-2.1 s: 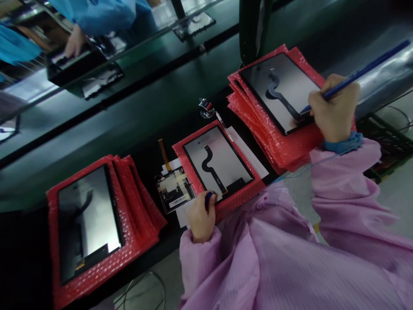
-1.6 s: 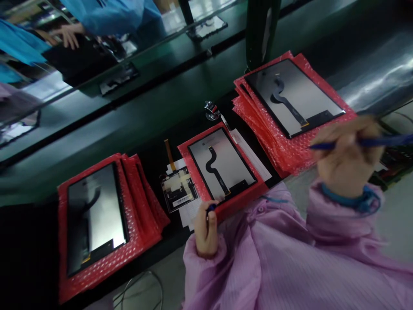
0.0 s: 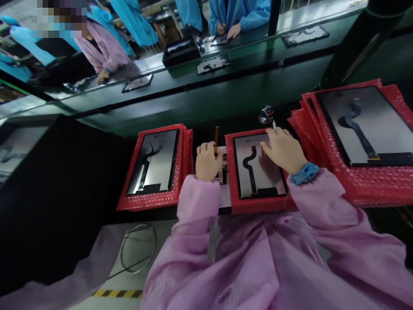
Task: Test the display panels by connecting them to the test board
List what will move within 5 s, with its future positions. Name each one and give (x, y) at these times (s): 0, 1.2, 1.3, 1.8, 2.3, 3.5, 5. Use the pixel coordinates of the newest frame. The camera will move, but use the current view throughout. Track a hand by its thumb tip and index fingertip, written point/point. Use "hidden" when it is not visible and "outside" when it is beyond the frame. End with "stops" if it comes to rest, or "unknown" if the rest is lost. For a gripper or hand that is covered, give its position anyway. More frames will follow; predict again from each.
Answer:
left hand: (222, 152)/(218, 147) (230, 144)/(230, 149) (231, 147)/(231, 151) (233, 153)/(230, 158) (234, 156)/(232, 162) (239, 155)/(233, 162) (223, 183)/(224, 174)
right hand: (264, 142)/(266, 136) (235, 158)/(243, 165) (234, 159)/(244, 167) (239, 152)/(245, 163) (237, 156)/(242, 160) (236, 158)/(241, 161) (249, 142)/(243, 146)

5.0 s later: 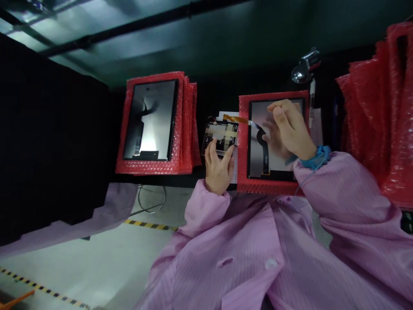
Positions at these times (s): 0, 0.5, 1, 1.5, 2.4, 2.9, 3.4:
display panel with black flex cable: (276, 139) (278, 140) (282, 139) (233, 138) (249, 127) (256, 130) (250, 129)
test board with orange ribbon cable: (220, 139) (210, 132) stops
left hand: (231, 158)/(233, 147) (248, 170)/(252, 157) (254, 174)/(254, 160) (215, 127)/(222, 109) unknown
right hand: (276, 110)/(263, 114) (294, 160)/(298, 150) (316, 165)/(316, 151) (243, 165)/(245, 144) (266, 168)/(280, 132) (227, 154)/(237, 102) (249, 161)/(248, 139)

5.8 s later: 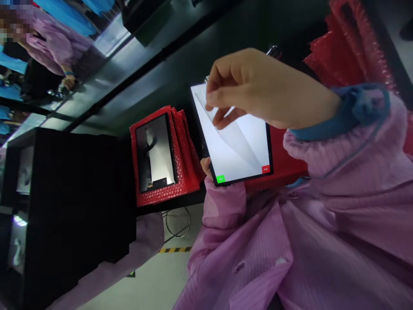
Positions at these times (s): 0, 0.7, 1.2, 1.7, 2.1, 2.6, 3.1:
clear protective film: (231, 132) (247, 119) hidden hidden hidden hidden hidden
right hand: (206, 100)/(211, 102) (240, 53)/(244, 61) (239, 117)/(222, 111) (257, 86)/(249, 75) (253, 87)/(248, 86) (253, 90)/(248, 90) (258, 91)/(251, 91)

